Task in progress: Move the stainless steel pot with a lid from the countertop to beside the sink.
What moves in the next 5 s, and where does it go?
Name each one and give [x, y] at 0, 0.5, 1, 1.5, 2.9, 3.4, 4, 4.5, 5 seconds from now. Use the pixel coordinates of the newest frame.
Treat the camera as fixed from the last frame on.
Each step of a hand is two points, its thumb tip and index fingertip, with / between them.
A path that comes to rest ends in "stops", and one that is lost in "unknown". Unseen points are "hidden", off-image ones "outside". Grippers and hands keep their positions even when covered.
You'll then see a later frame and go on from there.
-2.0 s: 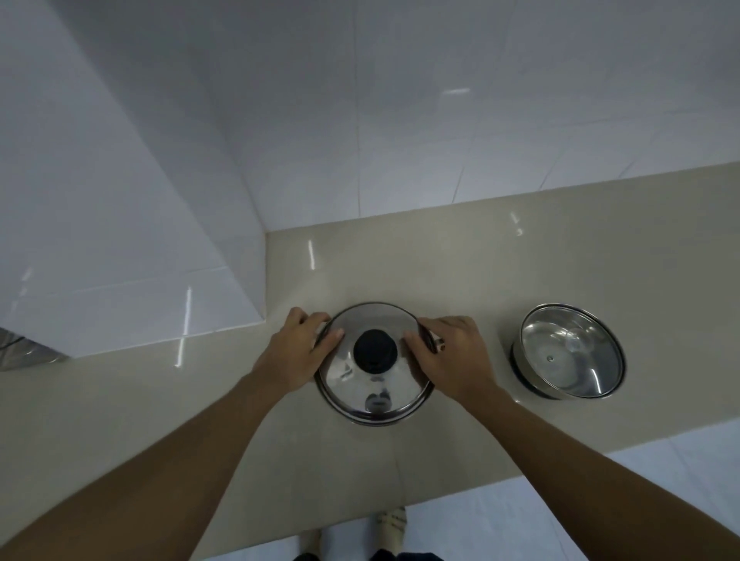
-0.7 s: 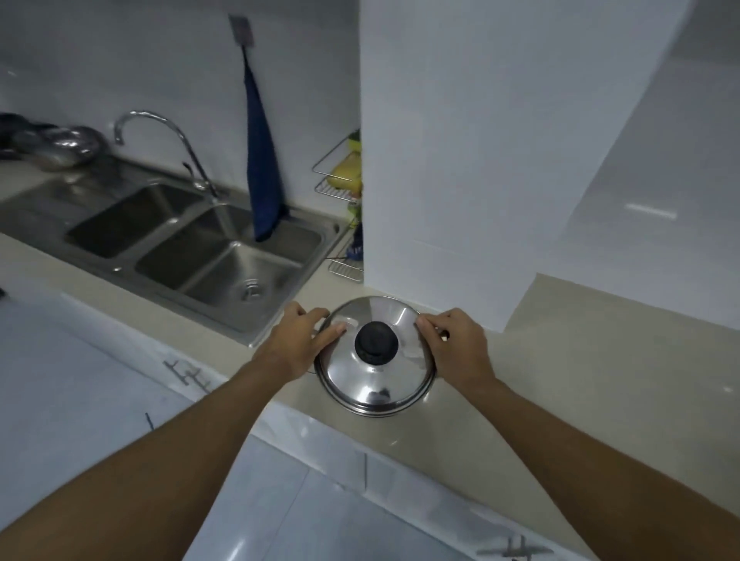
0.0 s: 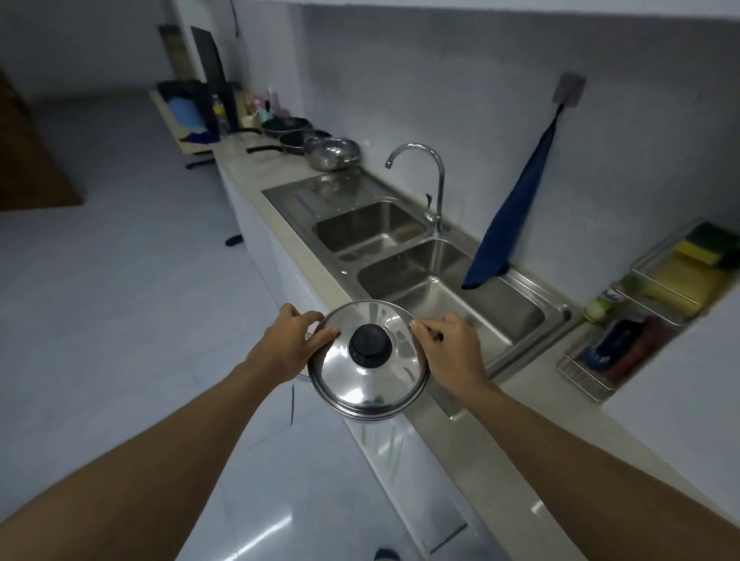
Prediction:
stainless steel pot with black-knobbed lid: [369, 360] [287, 295] [222, 244] [206, 206] [214, 140] [238, 139] [254, 143] [256, 141] [265, 138]
left hand: [337, 327]/[325, 318] [248, 263]/[240, 265] [181, 210]/[181, 214] [170, 175]/[170, 181] [192, 115]/[195, 120] [222, 114]/[224, 120] [244, 118]/[244, 125] [248, 117]/[258, 118] [257, 116]/[266, 116]
right hand: [415, 324]/[411, 324] [314, 252]/[313, 256] [241, 206]/[241, 211] [221, 173]/[220, 179] [222, 118]/[224, 122] [247, 119]/[246, 125] [260, 125]/[262, 128] [257, 119]/[266, 123] [265, 116]/[275, 121]

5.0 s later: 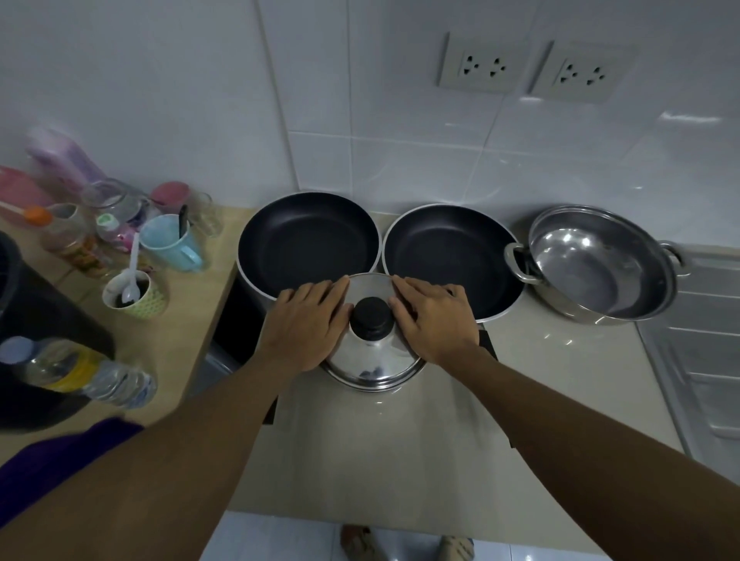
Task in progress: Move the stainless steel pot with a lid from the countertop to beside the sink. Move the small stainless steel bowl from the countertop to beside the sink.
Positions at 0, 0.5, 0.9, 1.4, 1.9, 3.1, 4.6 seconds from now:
left hand: [345, 309]/[339, 279] [350, 293]/[347, 266] [499, 289]/[485, 255] outside outside outside outside
right hand: [395, 296]/[398, 280] [409, 296]/[417, 272] [569, 313]/[567, 289] outside outside unknown

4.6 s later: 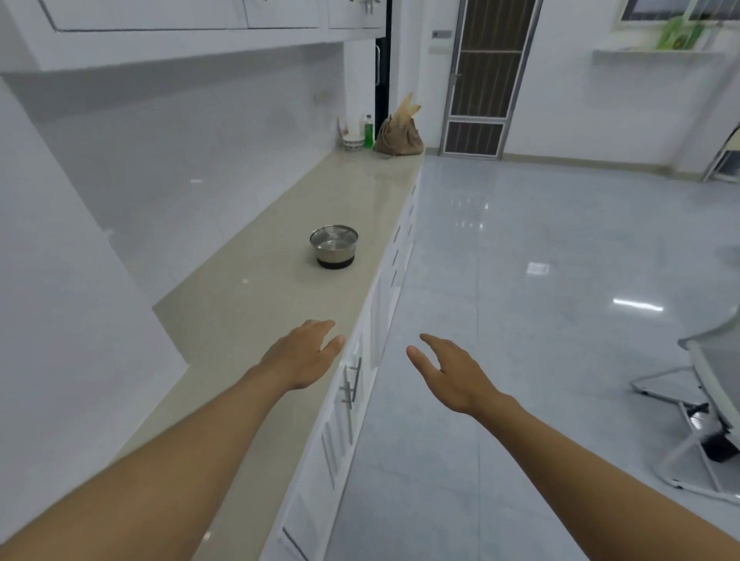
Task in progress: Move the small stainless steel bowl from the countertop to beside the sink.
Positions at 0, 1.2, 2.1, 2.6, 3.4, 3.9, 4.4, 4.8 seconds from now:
small stainless steel bowl: [334, 246] [334, 246] [334, 243] [315, 235] [236, 320] [94, 513] outside hidden
left hand: [340, 336]/[330, 319] [322, 225]/[319, 232] [321, 235]/[310, 233] [302, 225]/[295, 220] [210, 313]/[187, 308] [35, 538]/outside outside unknown
right hand: [412, 349]/[423, 335] [362, 223]/[369, 225] [340, 228]/[339, 223] [321, 221]/[314, 215] [235, 289]/[214, 283] [74, 463]/[29, 474] outside unknown

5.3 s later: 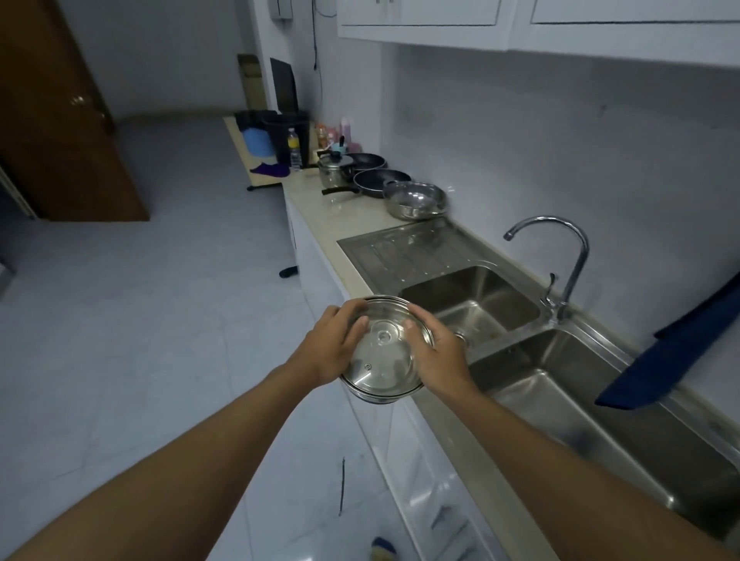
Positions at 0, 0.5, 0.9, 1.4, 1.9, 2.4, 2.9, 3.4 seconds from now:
small stainless steel bowl: [382, 349] [339, 257] [317, 222] [318, 195] [338, 190] [348, 200] [349, 199] [361, 189]
left hand: [365, 317]/[369, 304] [324, 229]/[329, 226] [306, 198]/[312, 197] [312, 174]/[319, 172] [334, 174]/[340, 173] [349, 188]/[356, 189] [351, 185]/[362, 185] [363, 180]/[374, 180]
right hand: [407, 324]/[403, 305] [354, 234]/[354, 224] [330, 202]/[331, 195] [330, 179]/[334, 175] [349, 178]/[353, 175] [359, 191]/[362, 188] [358, 189]/[369, 190] [369, 183]/[383, 186]

